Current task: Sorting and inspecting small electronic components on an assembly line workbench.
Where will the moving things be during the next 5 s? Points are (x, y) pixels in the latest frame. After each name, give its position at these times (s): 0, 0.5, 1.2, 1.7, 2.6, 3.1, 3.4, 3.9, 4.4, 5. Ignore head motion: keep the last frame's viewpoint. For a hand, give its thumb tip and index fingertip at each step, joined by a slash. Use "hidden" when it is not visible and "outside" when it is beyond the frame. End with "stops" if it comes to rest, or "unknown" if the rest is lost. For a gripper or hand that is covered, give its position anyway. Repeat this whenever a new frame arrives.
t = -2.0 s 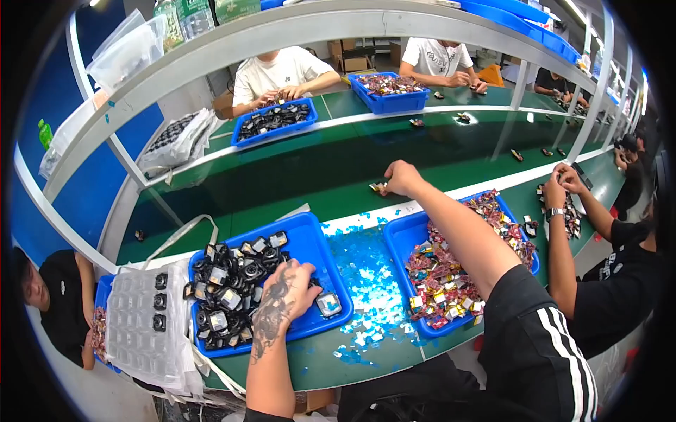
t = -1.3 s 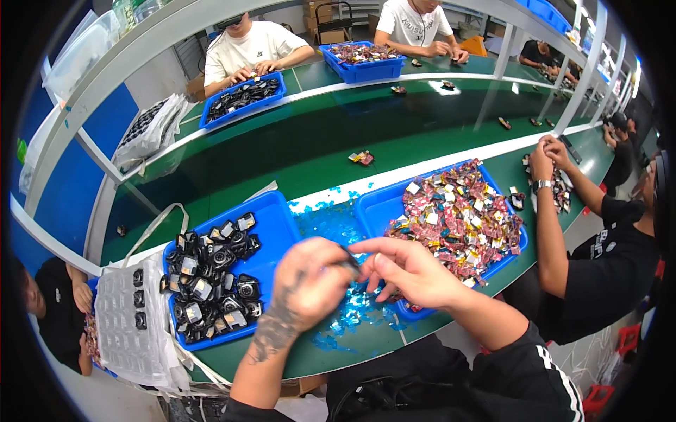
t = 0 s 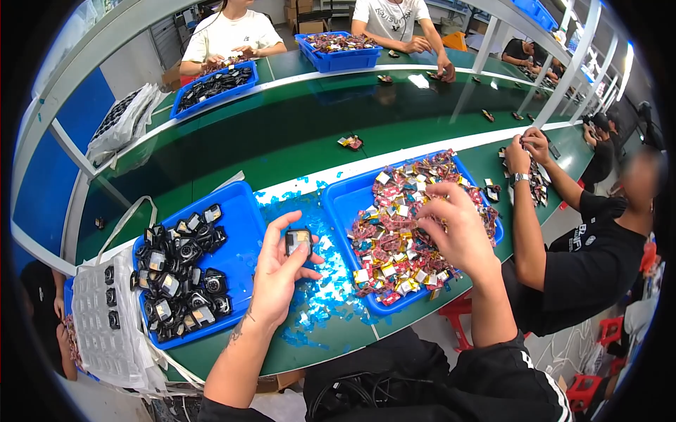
black watch case: (298, 243) (323, 258) (312, 255) (310, 250) (333, 247) (334, 250) (348, 268) (324, 248) (329, 244) (342, 264)
red circuit board with battery: (415, 224) (357, 277) (335, 277) (322, 275) (335, 276) (338, 281) (348, 292) (341, 275) (337, 271) (333, 261)
left hand: (306, 241)/(307, 226) (359, 286)/(357, 268) (338, 266)/(348, 264) (320, 252)/(317, 218) (334, 269)/(335, 237) (333, 272)/(340, 243) (334, 284)/(343, 254) (326, 266)/(339, 249) (329, 271)/(343, 248) (349, 274)/(354, 265)
right hand: (426, 223)/(427, 215) (369, 262)/(374, 257) (350, 259)/(334, 241) (341, 262)/(341, 246) (346, 263)/(348, 257) (349, 266)/(358, 263) (340, 281)/(372, 255) (359, 263)/(355, 249) (357, 273)/(357, 260) (364, 273)/(368, 264)

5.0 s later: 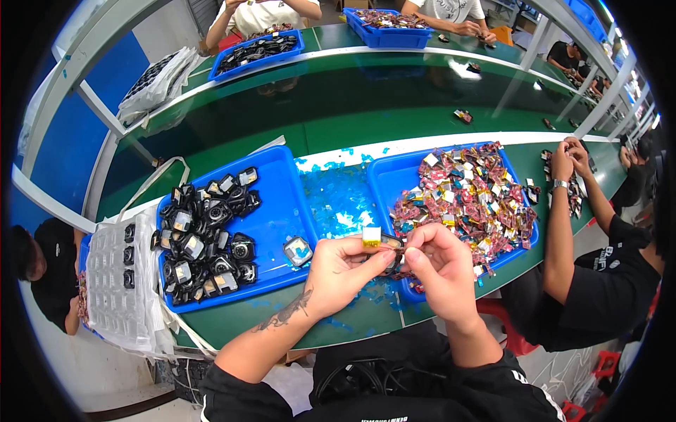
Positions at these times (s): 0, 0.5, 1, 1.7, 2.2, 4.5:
black watch case: (389, 244) (390, 237) (347, 232) (361, 124) (420, 120) (420, 120)
red circuit board with battery: (380, 239) (385, 241) (338, 235) (354, 120) (415, 117) (415, 117)
black watch case: (298, 250) (298, 250) (298, 250) (304, 240) (351, 226) (345, 227)
left hand: (388, 256)/(394, 246) (383, 257)/(388, 221) (365, 243)/(352, 203) (304, 241)/(291, 232) (367, 229)/(359, 223) (350, 216)/(357, 196)
right hand: (405, 257)/(410, 247) (397, 251)/(416, 242) (378, 239)/(383, 209) (365, 125)/(376, 107) (364, 222)/(362, 215) (434, 206)/(434, 201)

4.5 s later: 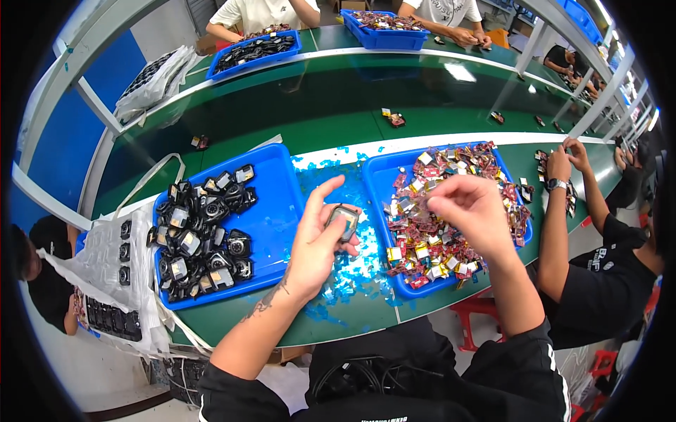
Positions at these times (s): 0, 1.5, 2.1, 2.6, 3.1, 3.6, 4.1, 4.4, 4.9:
black watch case: (342, 223) (339, 215) (356, 209) (358, 210) (370, 209) (360, 211) (381, 229) (383, 217) (366, 217)
red circuit board with battery: (425, 209) (355, 229) (301, 237) (339, 235) (368, 236) (362, 239) (381, 223) (382, 217) (351, 217)
left hand: (347, 212)/(354, 193) (360, 227)/(363, 204) (358, 227)/(361, 194) (361, 232)/(364, 199) (358, 230)/(360, 200) (363, 237)/(377, 219) (378, 251)/(380, 238) (378, 249)/(380, 213) (376, 245)/(370, 199)
right hand: (430, 203)/(430, 198) (381, 210)/(377, 200) (373, 225)/(378, 220) (374, 230)/(378, 223) (371, 226)/(392, 222) (399, 242)/(394, 232) (392, 248)/(400, 232) (388, 240)/(401, 225) (389, 236)/(407, 222)

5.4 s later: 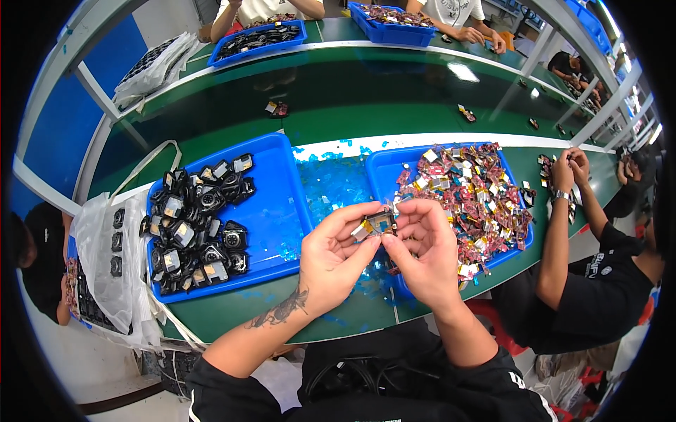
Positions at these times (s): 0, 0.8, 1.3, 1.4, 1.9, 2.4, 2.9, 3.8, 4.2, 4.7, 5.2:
black watch case: (380, 223) (374, 125) (455, 117) stops
red circuit board with battery: (371, 227) (367, 122) (453, 114) stops
black watch case: hidden hidden (309, 193) (317, 191) (318, 202) (353, 217) (355, 232) (354, 207) (367, 212) (372, 211) (374, 218)
red circuit board with battery: hidden hidden hidden (405, 176) (423, 157) (390, 248) (389, 254) (368, 234) (387, 249) (387, 251) (386, 255)
left hand: (377, 243)/(376, 204) (241, 195)/(236, 182) (299, 177)/(312, 179) (316, 187)/(320, 175) (320, 196)/(326, 187) (387, 251)/(386, 237) (375, 259)/(377, 248) (357, 225)/(356, 178) (363, 228)/(367, 190) (367, 236)/(372, 195) (366, 239)/(371, 196)
right hand: (384, 240)/(399, 209) (371, 126)/(380, 113) (403, 176)/(412, 167) (405, 171)/(416, 163) (429, 150)/(427, 138) (395, 233)/(391, 225) (385, 232)/(384, 244) (374, 220)/(367, 206) (385, 232)/(385, 220) (382, 225)/(381, 218) (382, 228)/(399, 226)

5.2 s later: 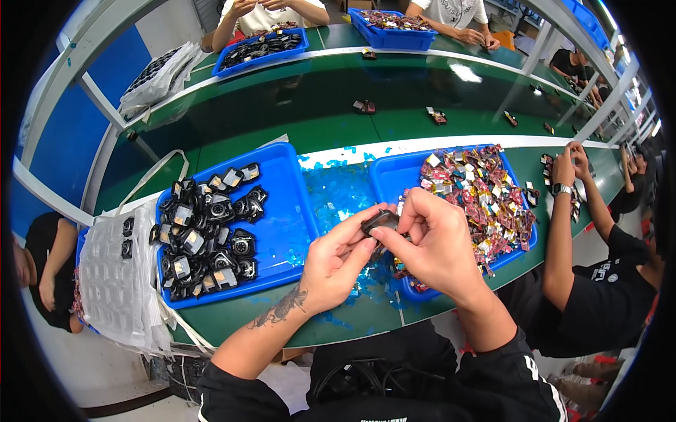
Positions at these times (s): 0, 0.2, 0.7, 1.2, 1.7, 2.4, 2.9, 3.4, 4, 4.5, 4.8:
black watch case: (380, 224) (375, 217) (358, 217) (367, 234) (376, 215) (356, 222) (345, 200) (343, 201) (345, 207) (332, 204) (340, 210)
red circuit board with battery: (393, 260) (382, 255) (383, 251) (388, 251) (393, 246) (371, 233) outside outside outside outside (485, 3)
left hand: (373, 244)/(378, 202) (371, 236)/(371, 190) (367, 241)/(373, 220) (370, 249)/(377, 235) (375, 250)/(382, 210) (365, 239)/(353, 198) (340, 213)/(348, 189) (340, 215)/(346, 191) (339, 221)/(345, 202) (327, 210)/(333, 187) (333, 214)/(339, 186)
right hand: (389, 233)/(405, 231) (386, 231)/(406, 200) (386, 252)/(388, 229) (403, 244)/(402, 238) (388, 262)/(394, 225) (375, 239)/(379, 229) unknown

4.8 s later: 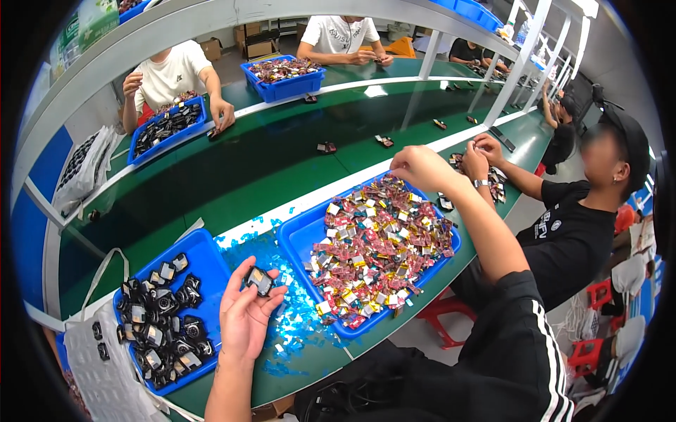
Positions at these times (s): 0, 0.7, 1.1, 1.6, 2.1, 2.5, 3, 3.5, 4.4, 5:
black watch case: (259, 281) hidden hidden (192, 272) (208, 279) (224, 278) (233, 282) (248, 282) (272, 281) (268, 279)
red circuit board with battery: (347, 38) (324, 148) (331, 37) outside outside outside hidden hidden hidden hidden
red circuit board with battery: hidden hidden hidden hidden hidden hidden hidden (388, 204) (387, 243) (393, 234)
right hand: (396, 176)/(395, 173) (337, 152)/(338, 147) outside outside outside outside (354, 15)/(344, 23) (394, 210)/(390, 203) (390, 253)/(386, 242) (393, 236)/(389, 223)

